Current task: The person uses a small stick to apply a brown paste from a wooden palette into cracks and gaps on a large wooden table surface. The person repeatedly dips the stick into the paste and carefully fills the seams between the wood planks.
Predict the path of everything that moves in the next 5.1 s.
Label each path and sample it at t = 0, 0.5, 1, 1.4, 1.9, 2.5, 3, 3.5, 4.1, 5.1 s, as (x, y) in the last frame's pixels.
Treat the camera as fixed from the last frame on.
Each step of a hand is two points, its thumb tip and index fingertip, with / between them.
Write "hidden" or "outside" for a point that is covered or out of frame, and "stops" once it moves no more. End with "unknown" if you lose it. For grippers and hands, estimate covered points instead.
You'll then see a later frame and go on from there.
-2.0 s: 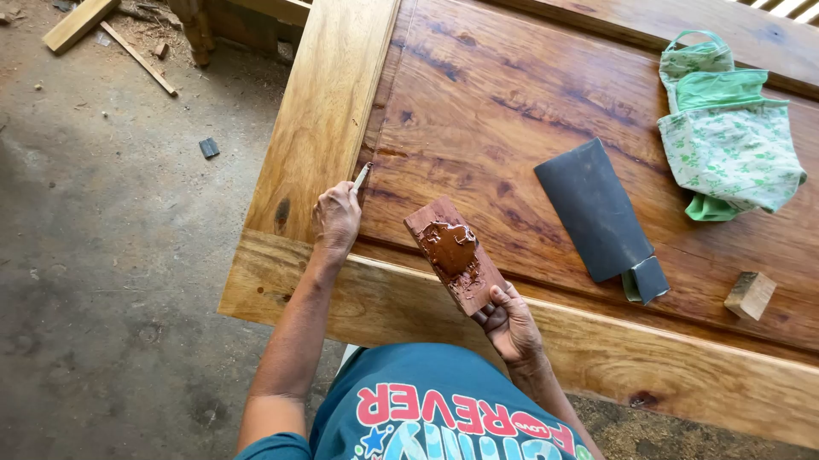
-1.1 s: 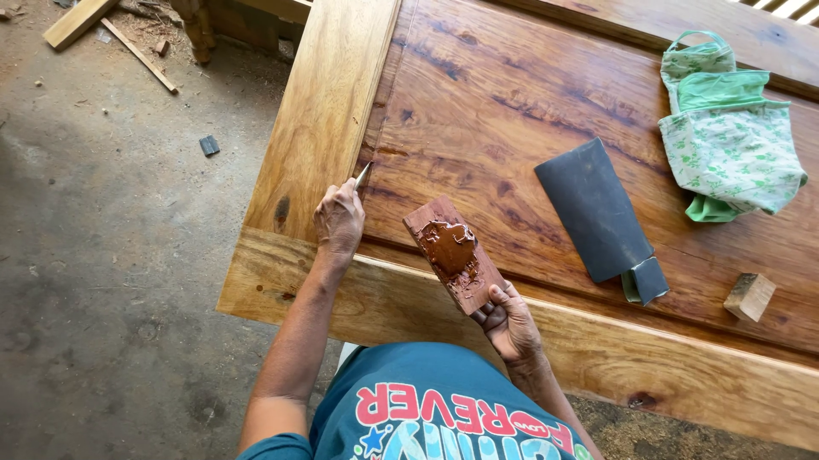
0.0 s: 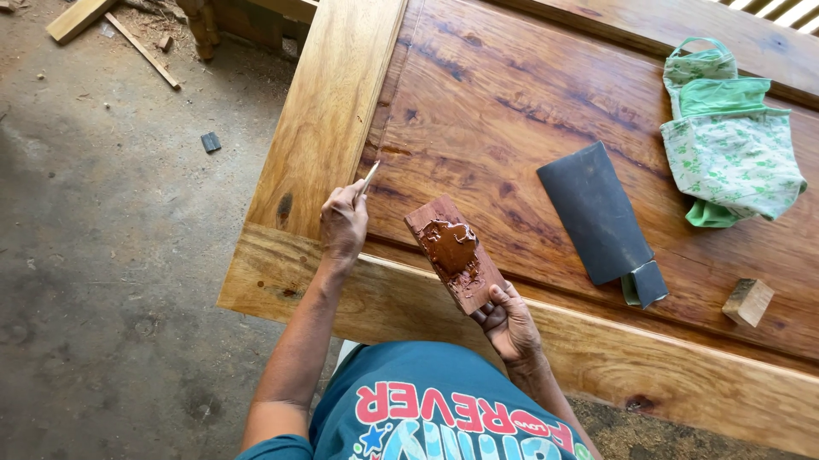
thin wooden stick: (367, 180) (364, 179) (361, 179) (360, 181) (365, 178) (367, 175) (367, 175) (369, 178) (373, 181) (345, 148)
wooden palette with brown paste: (456, 254) (455, 254) (456, 254) (456, 254) (458, 254) (460, 253) (459, 253) (457, 254) (459, 253) (478, 259)
left hand: (362, 197)/(365, 183) (360, 195)/(361, 183) (359, 195)/(361, 182) (355, 197)/(356, 187) (360, 193)/(361, 184) (359, 191)/(362, 181) (361, 190)/(362, 181) (362, 193)/(365, 183) (366, 194)/(368, 185) (332, 166)/(334, 152)
right hand: (496, 289)/(496, 281) (495, 289)/(496, 280) (495, 289)/(495, 278) (495, 291)/(495, 279) (499, 290)/(497, 277) (498, 290)/(498, 280) (498, 290)/(497, 277) (497, 290)/(496, 277) (498, 290)/(498, 279) (512, 303)/(505, 285)

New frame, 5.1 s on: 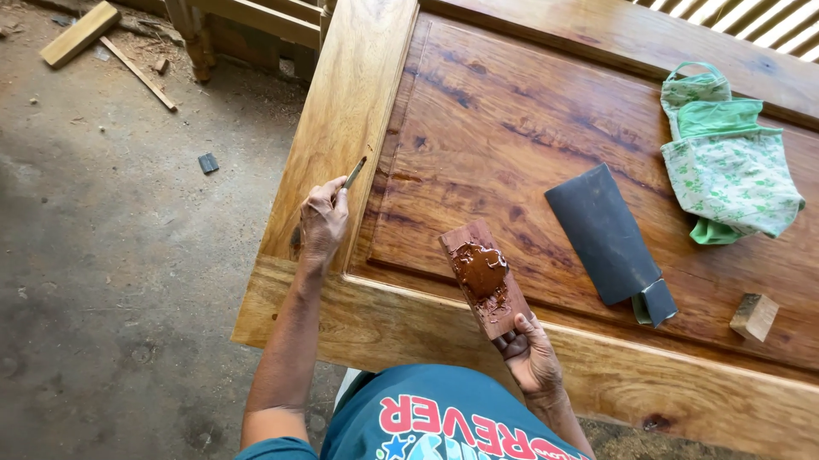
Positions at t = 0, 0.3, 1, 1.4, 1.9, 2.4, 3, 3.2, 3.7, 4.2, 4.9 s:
thin wooden stick: (353, 175) (358, 186) (362, 188) (365, 189) (365, 185) (371, 185) (371, 189) (371, 189) (363, 184) stops
left hand: (340, 192)/(342, 179) (355, 207)/(352, 194) (355, 204)/(356, 183) (358, 209)/(357, 187) (365, 206)/(362, 192) (365, 206)/(368, 188) (363, 207)/(367, 193) (367, 209)/(369, 194) (360, 207)/(359, 189) stops

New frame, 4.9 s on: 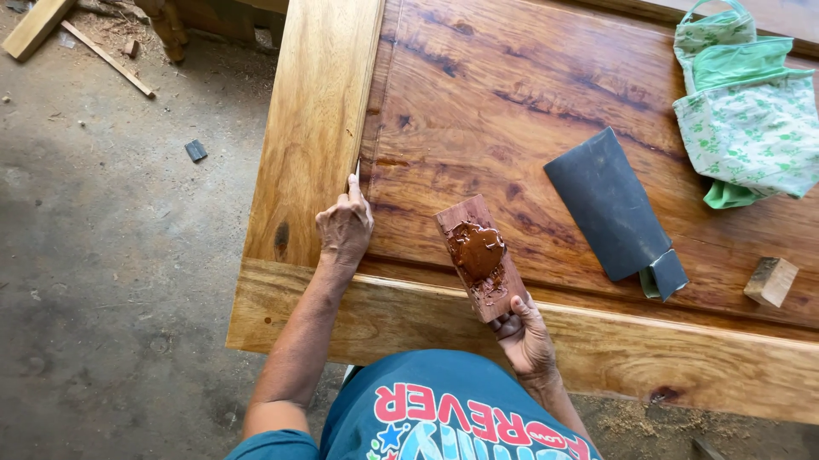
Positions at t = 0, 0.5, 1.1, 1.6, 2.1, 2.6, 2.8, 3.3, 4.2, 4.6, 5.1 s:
thin wooden stick: (357, 172) (363, 175) (350, 181) (397, 225) (440, 234) (419, 250) (404, 242) (361, 171) (361, 135) stops
wooden palette with brown paste: (481, 258) (483, 258) (482, 257) (481, 249) (476, 234) (499, 231) (511, 228) (508, 241) stops
left hand: (358, 199)/(351, 174) (364, 197)/(361, 178) (345, 188)/(352, 170) (390, 252)/(393, 225) (420, 251)/(433, 241) (399, 263)/(414, 254) (390, 260)/(400, 239) (354, 187)/(353, 176) (359, 157)/(352, 143) (357, 156)/(353, 144) (362, 163)/(356, 145)
right hand: (516, 302)/(515, 284) (516, 301)/(516, 283) (517, 299)/(515, 282) (516, 294)/(507, 272) (512, 280)/(515, 273) (536, 280)/(538, 271) (548, 279)/(551, 268) (544, 286)/(534, 267) stops

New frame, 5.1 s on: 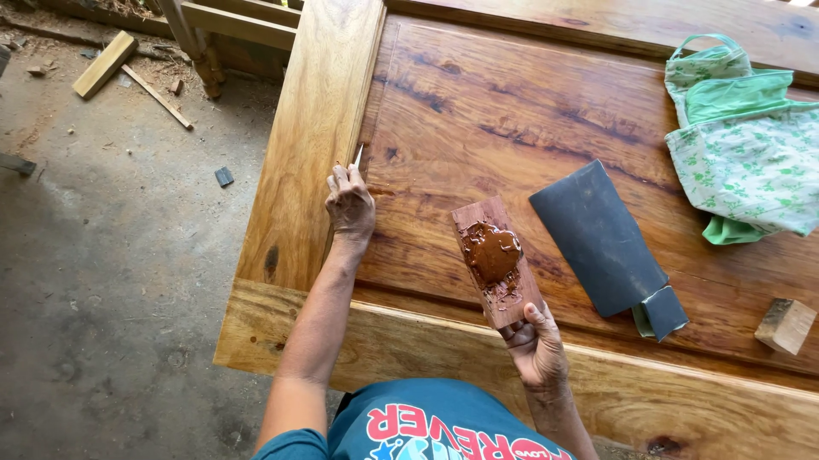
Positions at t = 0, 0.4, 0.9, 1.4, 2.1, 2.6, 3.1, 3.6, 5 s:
thin wooden stick: (357, 158) (354, 157) (349, 159) (348, 159) (355, 158) (352, 155) (359, 157) (348, 160) (286, 188)
wooden palette with brown paste: (498, 262) (499, 262) (498, 261) (497, 261) (498, 262) (498, 261) (496, 262) (491, 261) (490, 279)
left hand: (356, 185)/(351, 169) (347, 177)/(348, 171) (345, 181)/(343, 171) (347, 182)/(339, 166) (348, 176)/(347, 170) (349, 178)/(346, 167) (353, 168)/(352, 168) (342, 175)/(343, 174) (276, 211)/(278, 197)
right hand: (530, 310)/(525, 288) (533, 309)/(526, 287) (533, 309)/(526, 287) (531, 308)/(525, 288) (533, 309)/(527, 290) (532, 309)/(525, 288) (530, 309)/(524, 288) (527, 309)/(521, 289) (502, 329)/(514, 303)

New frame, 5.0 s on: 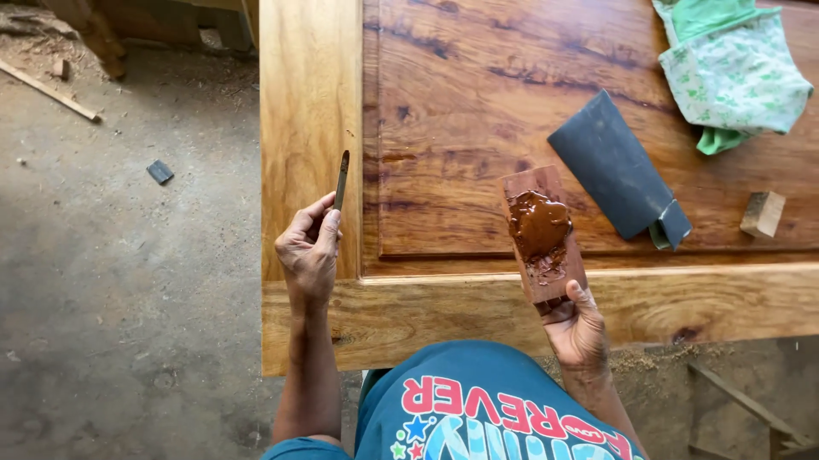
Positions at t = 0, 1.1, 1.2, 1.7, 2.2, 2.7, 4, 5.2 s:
thin wooden stick: (340, 185) (306, 230) (279, 238) (252, 288) (167, 325) (269, 261) (542, 193) (647, 92)
wooden palette with brown paste: (544, 236) (506, 219) (508, 210) (509, 215) (566, 231) (674, 271) (766, 313) outside
large dark sandpaper sheet: (612, 164) (612, 164) (612, 164) (612, 164) (612, 164) (612, 164) (612, 164) outside
left hand: (336, 213)/(332, 197) (312, 255)/(306, 237) (287, 265)/(281, 247) (263, 308)/(258, 300) (194, 338)/(179, 332) (274, 287)/(265, 265) (547, 192)/(539, 188) (651, 88)/(642, 85)
right hand: (569, 280)/(569, 254) (540, 255)/(539, 239) (545, 254)/(543, 239) (552, 257)/(550, 239) (607, 280)/(601, 273) (688, 335)/(681, 304) (778, 366)/(776, 354) outside

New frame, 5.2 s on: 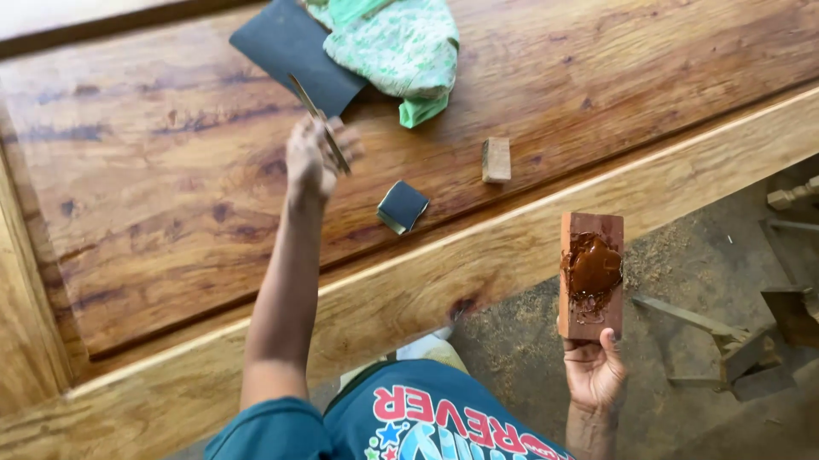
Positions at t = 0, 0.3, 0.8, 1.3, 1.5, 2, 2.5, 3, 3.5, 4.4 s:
thin wooden stick: (319, 121) (345, 124) (318, 31) (345, 130) (363, 206) (334, 170) (414, 186) (489, 171) (475, 244) (482, 266)
wooden palette with brown paste: (591, 276) (585, 249) (619, 198) (633, 164) (627, 166) (626, 177) (594, 148) (558, 145) (504, 189) (496, 213)
large dark sandpaper sheet: (294, 54) (604, 105) stops
small folded sandpaper: (402, 207) (402, 207) (402, 207) (402, 207) (402, 207) (366, 165) (376, 139) stops
green floral cloth: (394, 49) (394, 49) (368, 53) (665, 40) stops
small wooden block: (496, 160) (496, 160) (496, 160) (496, 160) (496, 160) (496, 160) (496, 160) (524, 151) (595, 154) (595, 154)
left hand: (310, 120)/(318, 115) (341, 119)/(338, 113) (337, 42)/(332, 32) (360, 153)/(354, 144) (386, 237)/(346, 194) (369, 182)/(326, 156) (440, 195)/(399, 186) (516, 167)/(482, 152) (478, 262)/(464, 243) (475, 281)/(473, 266)
right hand: (607, 335)/(604, 307) (610, 302)/(601, 280) (659, 236)/(644, 214) (674, 202)/(658, 184) (670, 203)/(651, 184) (674, 211)/(654, 200) (635, 177)/(624, 160) (606, 166)/(591, 150) (551, 196)/(543, 184) (548, 221)/(534, 205)

